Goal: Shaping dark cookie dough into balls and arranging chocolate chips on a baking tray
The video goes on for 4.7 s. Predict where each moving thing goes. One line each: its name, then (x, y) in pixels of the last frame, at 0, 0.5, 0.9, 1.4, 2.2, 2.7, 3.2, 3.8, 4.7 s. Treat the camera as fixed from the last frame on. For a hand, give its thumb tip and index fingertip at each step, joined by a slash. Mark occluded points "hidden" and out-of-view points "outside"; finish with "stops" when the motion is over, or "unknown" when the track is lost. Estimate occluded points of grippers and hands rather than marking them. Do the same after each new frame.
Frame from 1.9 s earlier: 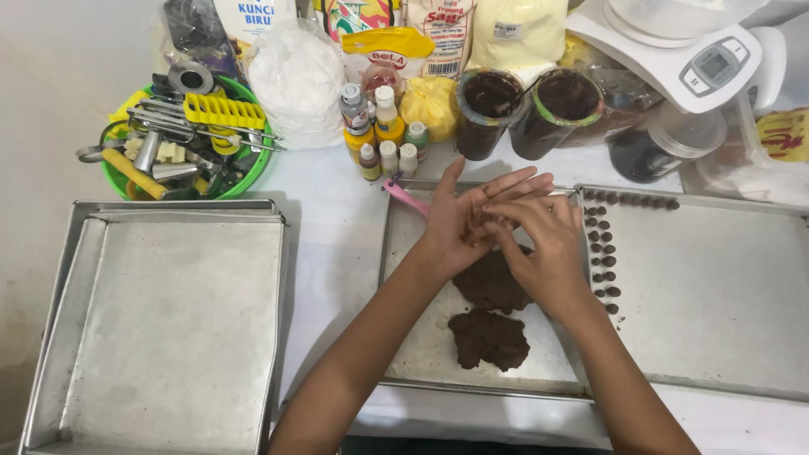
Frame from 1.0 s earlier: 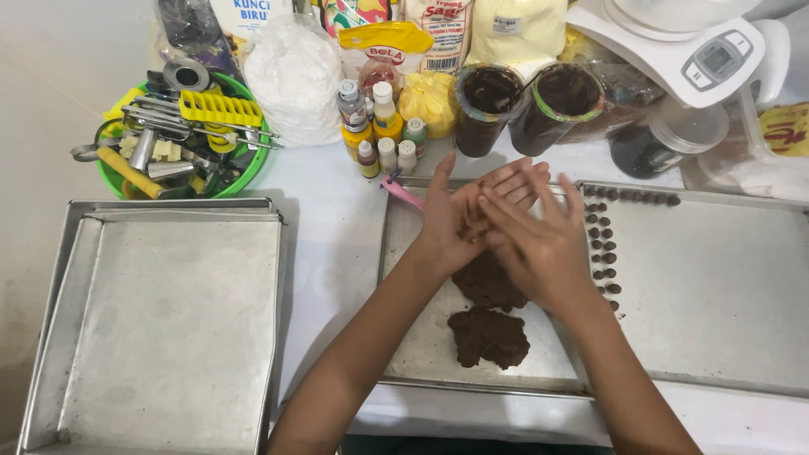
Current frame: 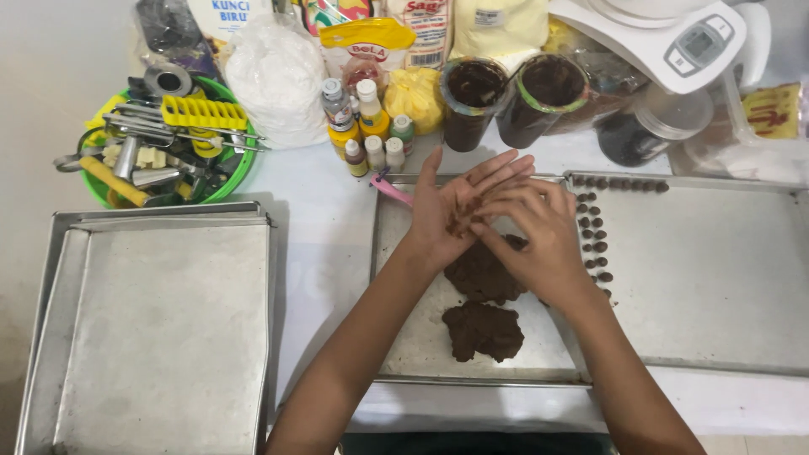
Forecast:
small dark dough ball: (470, 220) (649, 290) (625, 320) (615, 317) hidden hidden hidden hidden hidden
walnut-sized lump of dark dough: hidden (555, 301) (555, 301) (555, 301) (557, 299) (562, 302) (560, 298) (564, 279) (565, 281)
right hand: (475, 226)/(479, 208) (644, 302)/(644, 284) (625, 333)/(623, 317) (624, 332)/(617, 315) (546, 310)/(565, 293) (562, 314)/(563, 301) (564, 304)/(570, 293) (569, 280)/(567, 269) (567, 256)/(556, 235)

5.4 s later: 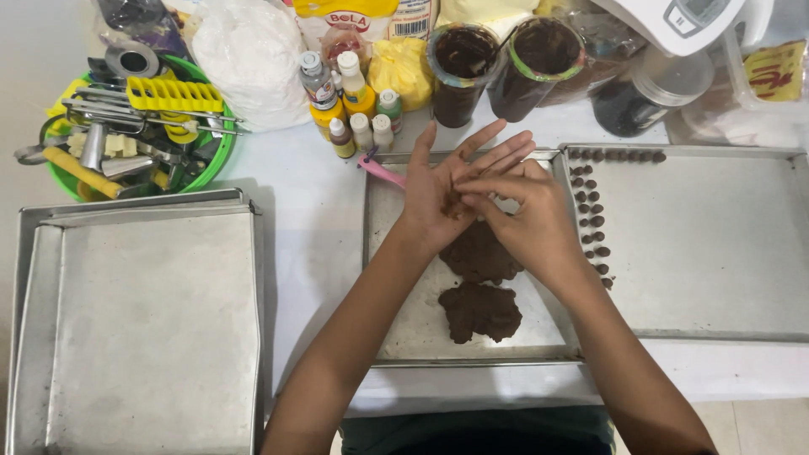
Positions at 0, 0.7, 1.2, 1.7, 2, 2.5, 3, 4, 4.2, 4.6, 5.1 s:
small dark dough ball: (456, 193) (495, 216) (485, 225) (495, 236) (492, 217) (456, 186) (451, 191) (447, 200) (446, 202) (468, 177) hidden
left hand: (431, 124)/(502, 122) (420, 121)/(490, 116) (422, 119)/(490, 115) (425, 118)/(491, 115) (424, 117)/(492, 114) (427, 119)/(495, 115) (425, 124)/(499, 117) (421, 110)/(509, 119) (412, 122)/(500, 120) (420, 120)/(503, 124) (422, 122)/(510, 127)
right hand: (469, 199)/(465, 188) (506, 220)/(491, 211) (487, 235)/(490, 226) (500, 243)/(496, 233) (495, 226)/(490, 213) (464, 194)/(462, 175) (458, 205)/(449, 175) (467, 201)/(460, 160) (475, 232)/(459, 211) (487, 201)/(470, 176) (457, 250)/(441, 210)

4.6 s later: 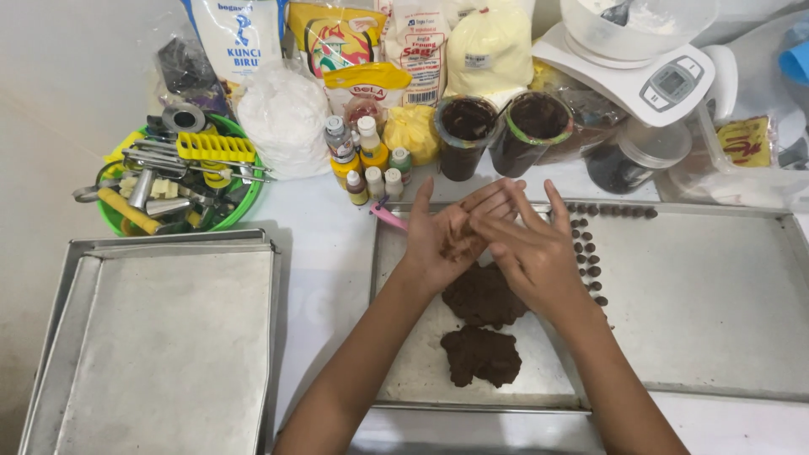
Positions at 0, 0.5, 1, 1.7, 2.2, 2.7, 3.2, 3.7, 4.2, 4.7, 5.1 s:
small dark dough ball: (470, 227) hidden hidden (457, 251) (462, 241) hidden hidden hidden hidden (451, 255) (465, 239)
right hand: (487, 249)/(472, 227) (459, 293)/(445, 256) (478, 255)/(468, 220) (470, 258)/(457, 239) (473, 260)/(464, 239) (463, 293)/(450, 269) (475, 255)/(467, 222) (475, 292)/(456, 266) (457, 275)/(453, 234) (471, 288)/(460, 264) (477, 272)/(466, 239)

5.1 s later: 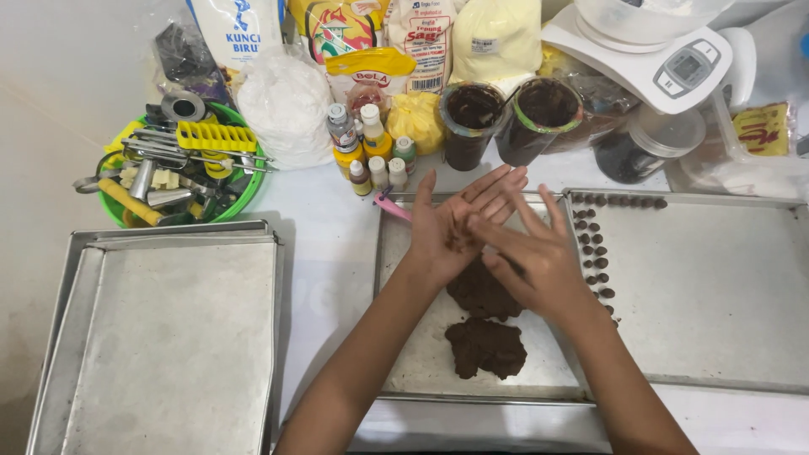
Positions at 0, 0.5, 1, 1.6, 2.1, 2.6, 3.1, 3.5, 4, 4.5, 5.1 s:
small dark dough ball: (470, 227) (476, 220) (481, 213) (465, 242) (645, 315) (617, 345) stops
right hand: (483, 262)/(471, 228) (456, 281)/(441, 255) (479, 239)/(481, 203) (467, 250)/(473, 236) (647, 319)/(641, 313) (621, 361)/(619, 349) (629, 358)/(628, 344) (573, 308)/(570, 273) (569, 304)/(567, 290) (572, 290)/(570, 277) (566, 281)/(562, 271)

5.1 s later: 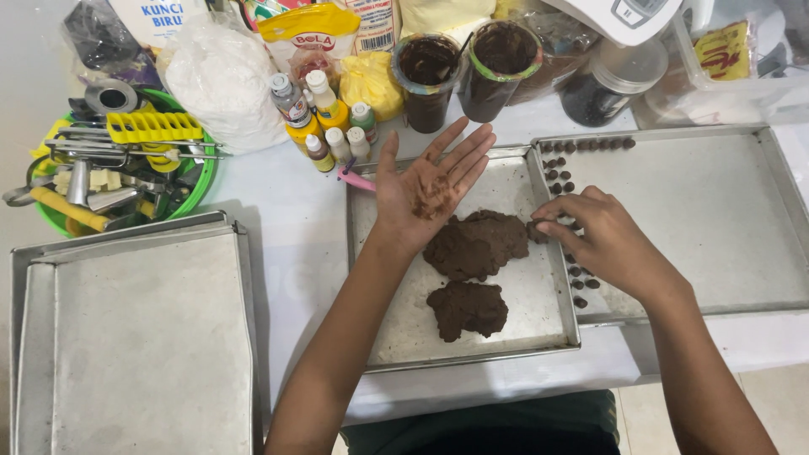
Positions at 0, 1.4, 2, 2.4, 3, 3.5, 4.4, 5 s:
small dark dough ball: hidden (442, 191) (435, 195) (430, 198) (438, 182) (444, 169) (469, 200) (610, 307)
left hand: (394, 129)/(466, 123) (393, 127)/(473, 119) (391, 128)/(477, 120) (394, 126)/(477, 125) (395, 131)/(480, 128) (401, 134)/(480, 136) (412, 132)/(491, 138) (418, 138)/(491, 144)
right hand: (538, 231)/(534, 222) (457, 223)/(452, 202) (437, 244)/(425, 212) (454, 235)/(439, 206) (442, 249)/(424, 219) (462, 209)/(446, 176) (481, 213)/(480, 194) (618, 316)/(604, 313)

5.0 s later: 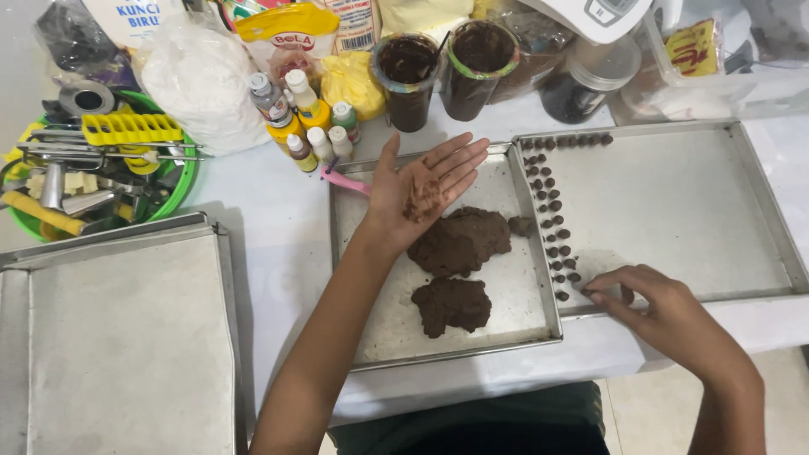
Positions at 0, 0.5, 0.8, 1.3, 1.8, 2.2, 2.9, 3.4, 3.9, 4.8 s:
small dark dough piece: hidden hidden hidden hidden hidden hidden hidden (455, 192) (418, 196) (411, 202)
left hand: (399, 131)/(470, 136) (402, 128)/(474, 135) (402, 128)/(472, 136) (401, 129)/(471, 134) (399, 130)/(467, 133) (399, 127)/(466, 130) (402, 126)/(466, 131) (404, 126)/(469, 130) (387, 130)/(455, 122) (384, 128)/(465, 129)
right hand: (596, 302)/(584, 299) (588, 296)/(579, 289) (592, 299)/(578, 290) (594, 301)/(581, 298) (527, 240)/(514, 218) (517, 233)/(516, 221) (519, 221)/(516, 210) (469, 204)/(458, 179) (424, 217)/(422, 201) (426, 255)/(416, 213)

